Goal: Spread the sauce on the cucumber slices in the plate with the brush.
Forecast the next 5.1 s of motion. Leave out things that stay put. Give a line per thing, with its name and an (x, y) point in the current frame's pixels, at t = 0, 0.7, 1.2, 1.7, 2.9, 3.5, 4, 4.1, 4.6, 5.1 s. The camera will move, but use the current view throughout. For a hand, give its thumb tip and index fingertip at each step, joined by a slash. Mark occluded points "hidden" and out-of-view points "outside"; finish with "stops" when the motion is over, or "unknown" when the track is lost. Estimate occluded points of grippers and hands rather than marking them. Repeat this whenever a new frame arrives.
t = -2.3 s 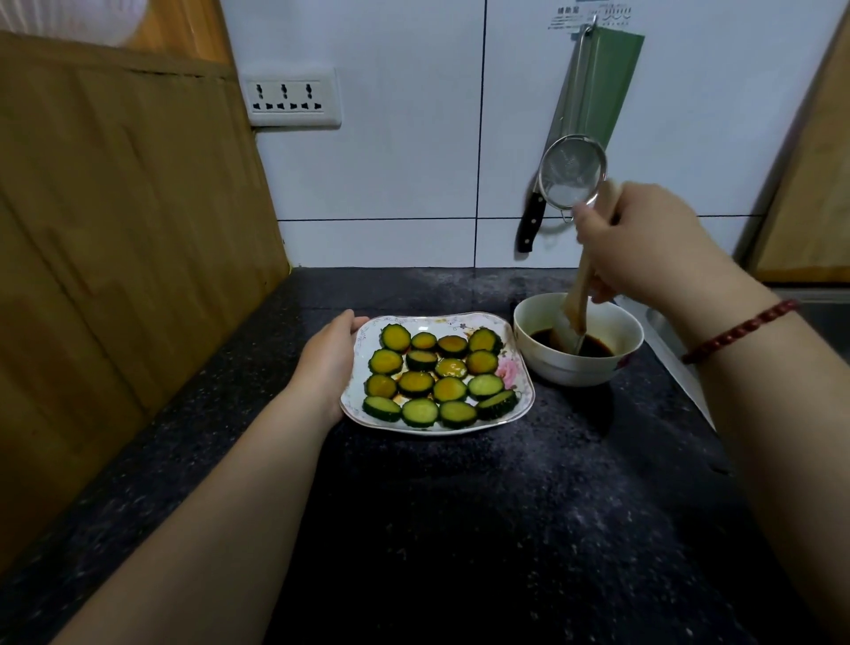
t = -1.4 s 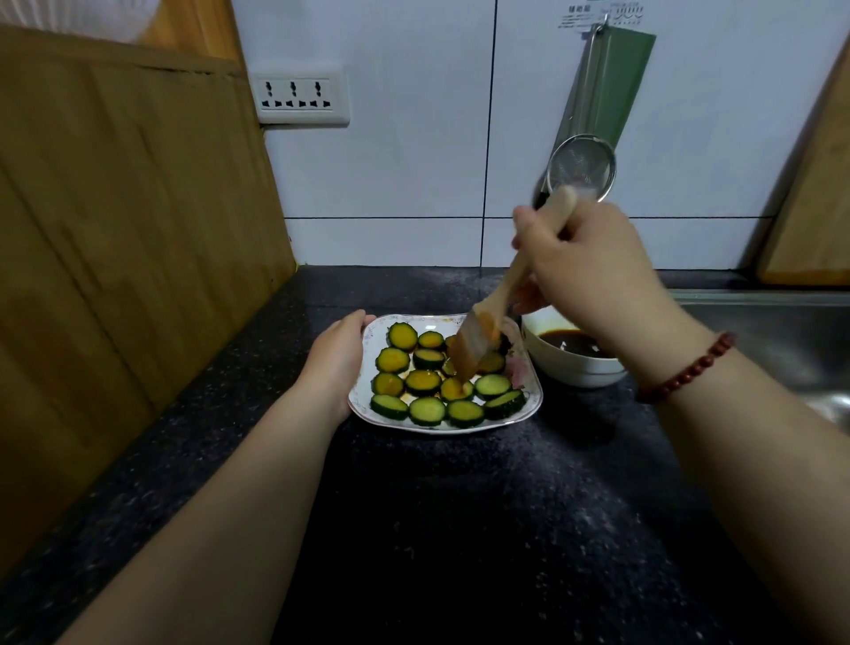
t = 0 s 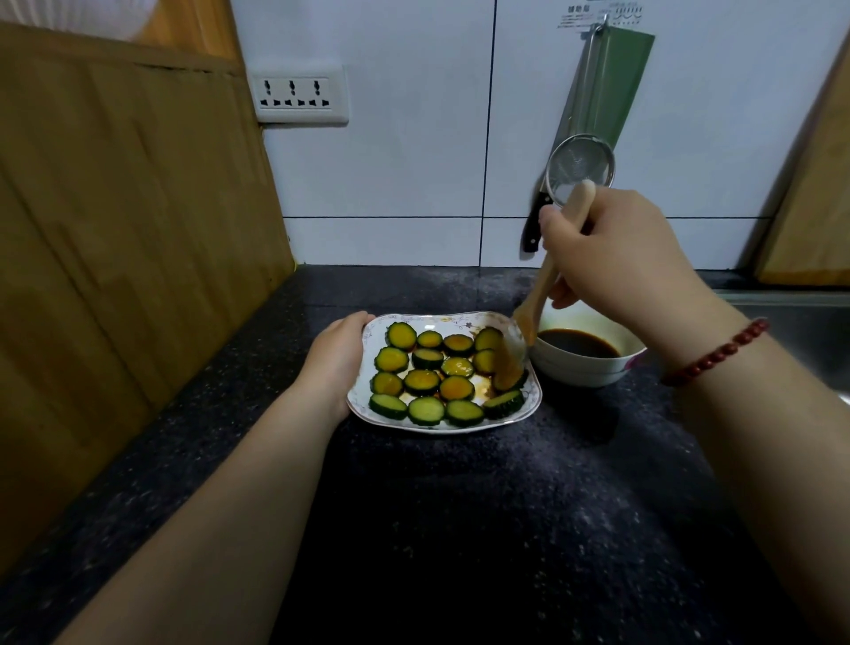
wooden-handled basting brush: (545, 282) (533, 289) (540, 278) (526, 299) (523, 300) (550, 286) (515, 278) (482, 288) (471, 319) (601, 221)
right hand: (549, 204)/(557, 248) (514, 219)/(537, 253) (528, 209)/(544, 244) (514, 236)/(531, 267) (526, 241)/(529, 269) (561, 219)/(565, 248) (526, 208)/(534, 241) (497, 227)/(496, 262) (490, 267)/(485, 291) (638, 147)/(624, 190)

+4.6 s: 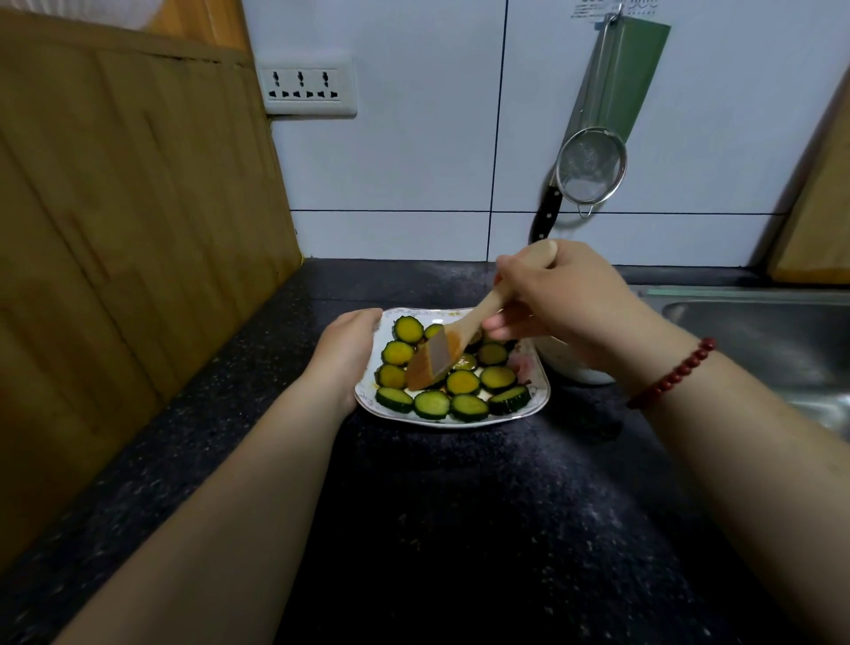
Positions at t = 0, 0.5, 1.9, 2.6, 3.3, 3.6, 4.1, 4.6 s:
wooden-handled basting brush: (479, 314) (614, 215) (601, 286) (585, 267) (575, 230) (483, 291) (474, 318) (463, 330)
right hand: (500, 261)/(494, 285) (654, 139)/(638, 184) (582, 229)/(597, 262) (566, 234)/(576, 274) (559, 181)/(562, 231) (477, 251)/(472, 287) (471, 289)/(469, 308) (446, 290)/(470, 317)

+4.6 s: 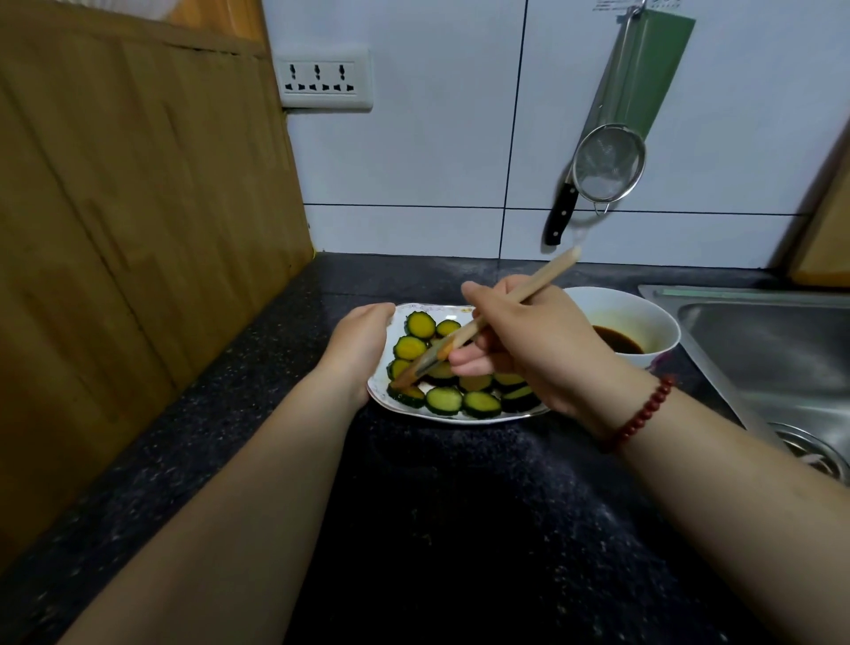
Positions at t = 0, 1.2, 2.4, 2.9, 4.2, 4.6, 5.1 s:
wooden-handled basting brush: (478, 326) (498, 320) (481, 326) (624, 213) (642, 253) (630, 254) (622, 217)
right hand: (461, 285)/(485, 313) (479, 290)/(514, 313) (455, 292)/(482, 321) (618, 152)/(615, 215) (629, 224)/(643, 269) (616, 227)/(624, 270) (609, 175)/(612, 223)

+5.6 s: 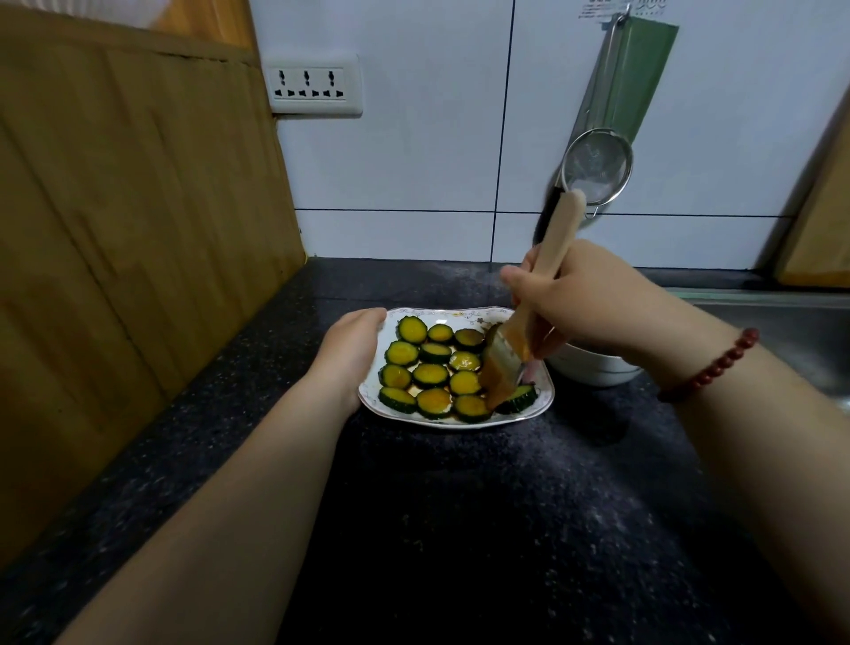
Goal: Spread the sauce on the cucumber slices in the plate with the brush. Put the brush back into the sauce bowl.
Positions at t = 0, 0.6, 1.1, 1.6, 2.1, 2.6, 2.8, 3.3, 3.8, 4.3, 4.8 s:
wooden-handled basting brush: (530, 303) (526, 311) (506, 312) (523, 299) (531, 305) (527, 290) (516, 311) (507, 293) (505, 303) (640, 219) (633, 282)
right hand: (501, 265)/(526, 303) (502, 272)/(515, 315) (454, 268)/(501, 310) (467, 256)/(526, 297) (485, 261)/(533, 305) (481, 247)/(530, 292) (463, 270)/(517, 313) (455, 255)/(512, 308) (457, 256)/(507, 308) (615, 161)/(625, 215) (627, 246)/(632, 277)

